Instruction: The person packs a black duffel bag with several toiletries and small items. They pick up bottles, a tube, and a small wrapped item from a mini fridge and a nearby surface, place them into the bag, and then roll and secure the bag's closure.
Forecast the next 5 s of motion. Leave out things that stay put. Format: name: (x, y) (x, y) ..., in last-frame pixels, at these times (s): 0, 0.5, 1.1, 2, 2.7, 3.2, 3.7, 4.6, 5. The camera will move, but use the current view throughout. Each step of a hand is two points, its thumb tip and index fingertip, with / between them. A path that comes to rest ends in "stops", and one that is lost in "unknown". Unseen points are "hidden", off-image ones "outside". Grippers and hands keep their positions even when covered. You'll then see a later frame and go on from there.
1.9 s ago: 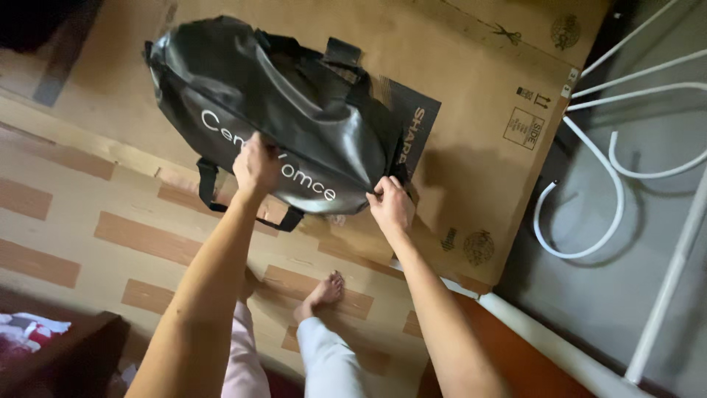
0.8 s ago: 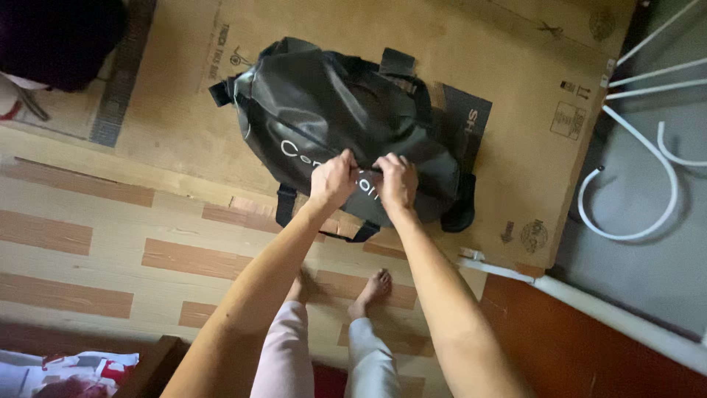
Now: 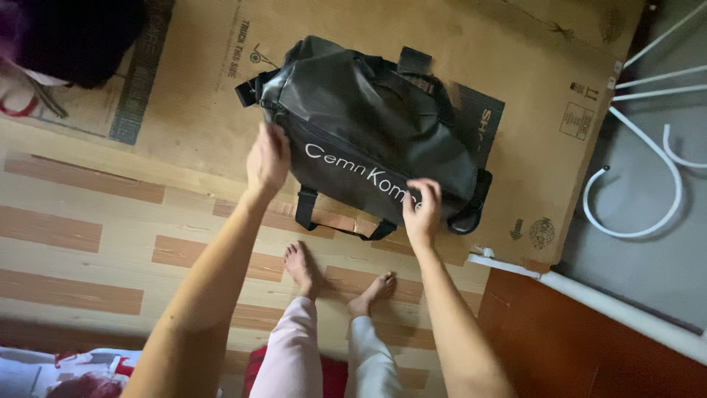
black duffel bag with white lettering: (368, 133) (377, 120) (386, 120) (387, 118) (361, 124) (368, 119) (364, 119) (360, 113) (368, 115)
left hand: (283, 136)/(275, 127) (315, 194)/(298, 180) (379, 187)/(386, 182) (391, 129)/(391, 132) (373, 130)/(377, 133) (376, 147)/(370, 129) (383, 150)/(384, 133) (322, 136)/(330, 136) (349, 149)/(354, 157)
right hand: (408, 194)/(412, 188) (390, 216)/(406, 207) (427, 207)/(420, 200) (448, 170)/(454, 150) (441, 112)/(471, 91) (462, 94)/(479, 91) (413, 157)/(418, 138) (385, 172)/(386, 173) (410, 144)/(411, 139)

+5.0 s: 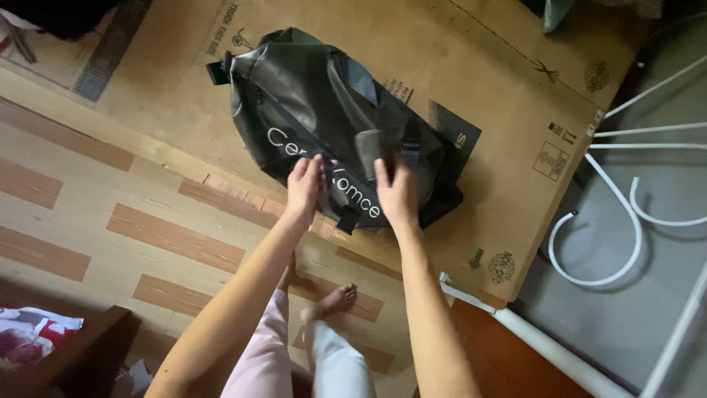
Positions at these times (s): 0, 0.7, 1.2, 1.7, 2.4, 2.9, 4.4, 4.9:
left hand: (318, 158)/(322, 166) (351, 149)/(350, 143) (340, 154)/(344, 146) (344, 156)/(339, 144) (361, 161)/(359, 158) (355, 154)/(339, 156) (335, 133)/(338, 147) (365, 183)/(359, 179)
right hand: (376, 161)/(378, 157) (380, 170)/(363, 167) (341, 181)/(342, 165) (343, 179)/(353, 159) (366, 171)/(354, 163) (373, 166)/(369, 157) (358, 185)/(361, 177) (414, 217)/(410, 219)

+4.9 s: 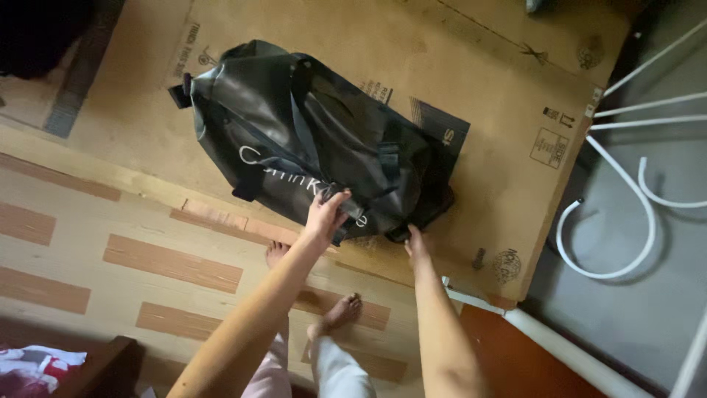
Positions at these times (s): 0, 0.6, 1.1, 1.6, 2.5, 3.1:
black duffel bag with white lettering: (315, 142) (317, 146) (303, 157) (319, 154) (314, 163) (273, 185)
left hand: (344, 191)/(338, 187) (317, 165)/(316, 169) (324, 183)/(320, 186) (339, 199)/(335, 201) (342, 227)/(344, 224) (281, 231)/(290, 227)
right hand: (407, 218)/(405, 220) (445, 238)/(449, 222) (415, 249)/(420, 234) (461, 221)/(439, 208) (363, 299)/(352, 262) (316, 265)/(309, 251)

